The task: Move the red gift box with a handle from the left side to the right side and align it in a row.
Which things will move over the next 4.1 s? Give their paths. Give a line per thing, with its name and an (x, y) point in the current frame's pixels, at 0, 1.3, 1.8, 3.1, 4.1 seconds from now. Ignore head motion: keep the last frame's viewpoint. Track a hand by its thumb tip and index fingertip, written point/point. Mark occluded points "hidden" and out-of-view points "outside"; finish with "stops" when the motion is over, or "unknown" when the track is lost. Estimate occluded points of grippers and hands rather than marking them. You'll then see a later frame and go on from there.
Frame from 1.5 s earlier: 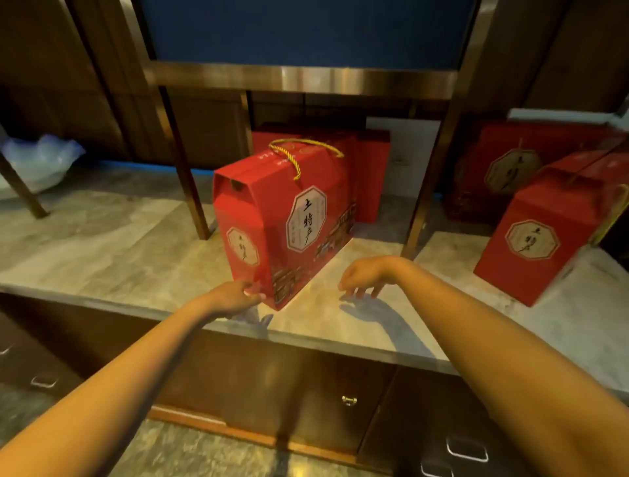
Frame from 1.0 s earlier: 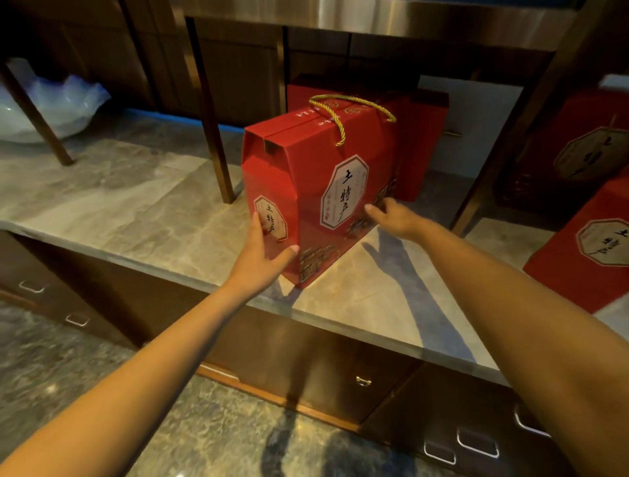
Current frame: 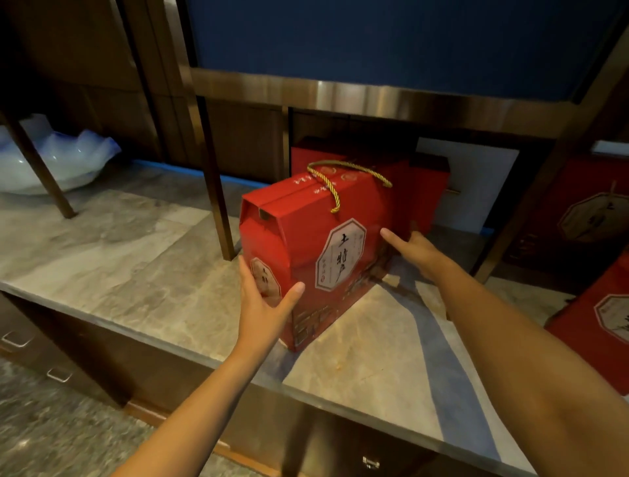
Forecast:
red gift box with gold rope handle: (319, 251) (370, 330) outside (574, 373) outside
red gift box with gold rope handle: (599, 327) (599, 327) (599, 327) outside outside
left hand: (306, 281)/(245, 244) (261, 298)/(254, 259) outside/(564, 364) (439, 322)/(504, 322) outside
right hand: (379, 228)/(397, 216) (534, 340)/(538, 310) outside outside outside

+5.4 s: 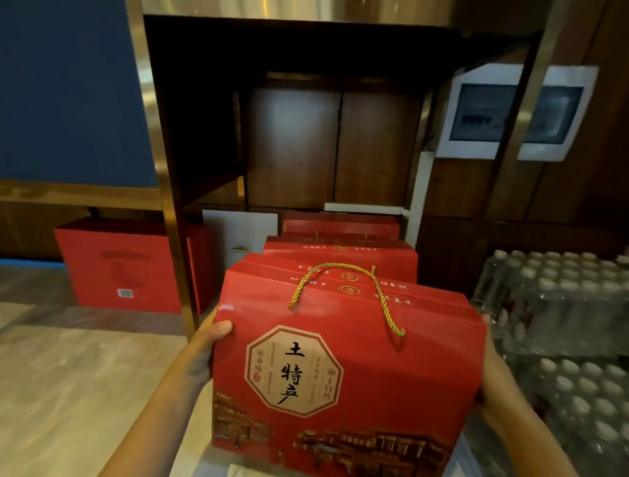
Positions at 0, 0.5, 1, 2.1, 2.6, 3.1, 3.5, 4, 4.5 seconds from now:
red gift box with gold rope handle: (346, 369) (336, 366) (328, 364) (334, 355) stops
left hand: (233, 325)/(255, 313) (253, 346)/(255, 314) (242, 350)/(248, 313) (214, 267)/(233, 254) (264, 242)/(271, 255) (258, 234)/(264, 249) (259, 238)/(260, 250) (266, 243)/(269, 256) (262, 241)/(262, 249)
right hand: (477, 314)/(437, 354) (462, 319)/(420, 329) (442, 310)/(404, 321) (463, 256)/(440, 264) (416, 244)/(414, 265) (416, 250)/(412, 266) (408, 253)/(408, 267) (411, 255)/(406, 271) (411, 253)/(410, 267)

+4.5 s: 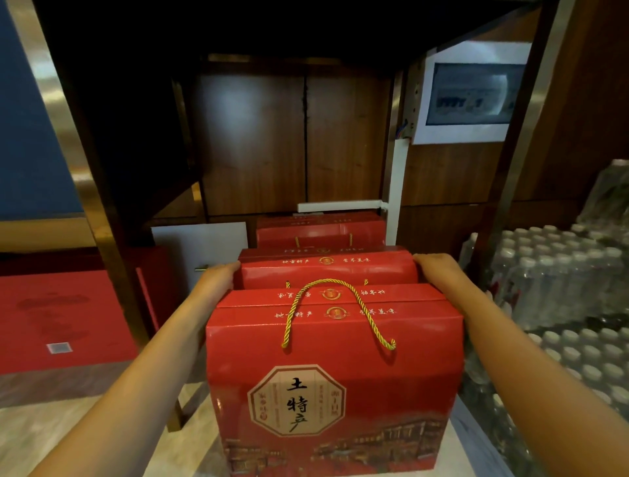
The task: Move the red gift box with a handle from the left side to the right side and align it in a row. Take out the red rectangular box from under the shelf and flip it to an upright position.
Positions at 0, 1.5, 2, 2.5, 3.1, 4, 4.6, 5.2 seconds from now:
red gift box with gold rope handle: (320, 232) (320, 232) (321, 237) (319, 240) (317, 240) (316, 239) (210, 275) (210, 275)
left hand: (237, 262)/(240, 274) (243, 233)/(245, 243) (267, 225)/(267, 235) (259, 232)/(256, 241) (253, 236)/(250, 244) (249, 235)/(248, 246) (225, 257)/(219, 263) outside
right hand: (412, 255)/(410, 268) (391, 227)/(397, 233) (375, 212)/(378, 220) (380, 228)/(385, 229) (381, 232)/(385, 236) (380, 232)/(389, 238) (373, 243)/(380, 246) outside

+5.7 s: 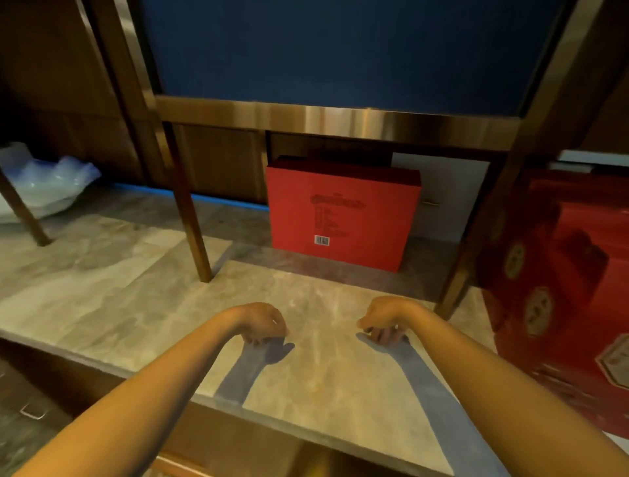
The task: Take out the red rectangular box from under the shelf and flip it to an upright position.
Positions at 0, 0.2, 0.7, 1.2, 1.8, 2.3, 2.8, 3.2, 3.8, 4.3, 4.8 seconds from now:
red rectangular box with black stripe: (340, 214) (340, 214) (338, 210) (335, 209) (318, 228) (298, 264) (286, 284) (280, 283) (255, 314) (277, 362) (300, 393)
left hand: (289, 329)/(280, 340) (289, 292)/(286, 298) (285, 226)/(263, 223) (292, 213)/(289, 207) (269, 242)/(266, 237) (243, 276)/(241, 260) (225, 297)/(221, 275) (216, 265)/(230, 233) (252, 372)/(229, 247) (296, 470)/(288, 376) (252, 442)/(270, 358)
right hand: (358, 325)/(368, 333) (362, 293)/(371, 303) (382, 245)/(398, 243) (375, 235)/(396, 230) (364, 260)/(394, 262) (356, 302)/(396, 296) (349, 325)/(389, 307) (367, 342)/(382, 351) (393, 289)/(360, 306) (368, 315)/(353, 343) (366, 361)/(359, 370)

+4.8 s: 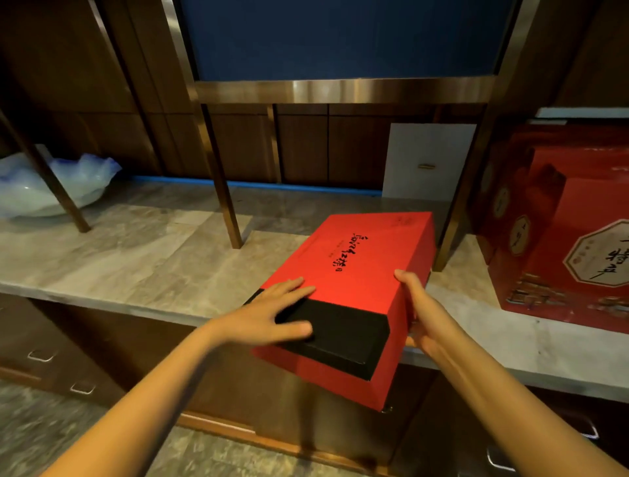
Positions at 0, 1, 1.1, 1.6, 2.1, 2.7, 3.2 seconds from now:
red rectangular box with black stripe: (346, 290) (343, 244) (345, 242) (342, 243) (339, 228) (333, 214) (335, 211)
left hand: (314, 329)/(314, 282) (277, 229)/(254, 213) (284, 213)/(238, 176) (304, 216)/(318, 166) (311, 211)/(321, 164) (308, 195)/(318, 157) (310, 192)/(318, 155)
right hand: (390, 273)/(384, 286) (339, 195)/(345, 186) (332, 195)/(339, 179) (341, 206)/(330, 168) (374, 206)/(382, 166) (405, 222)/(412, 224) (404, 219)/(414, 219)

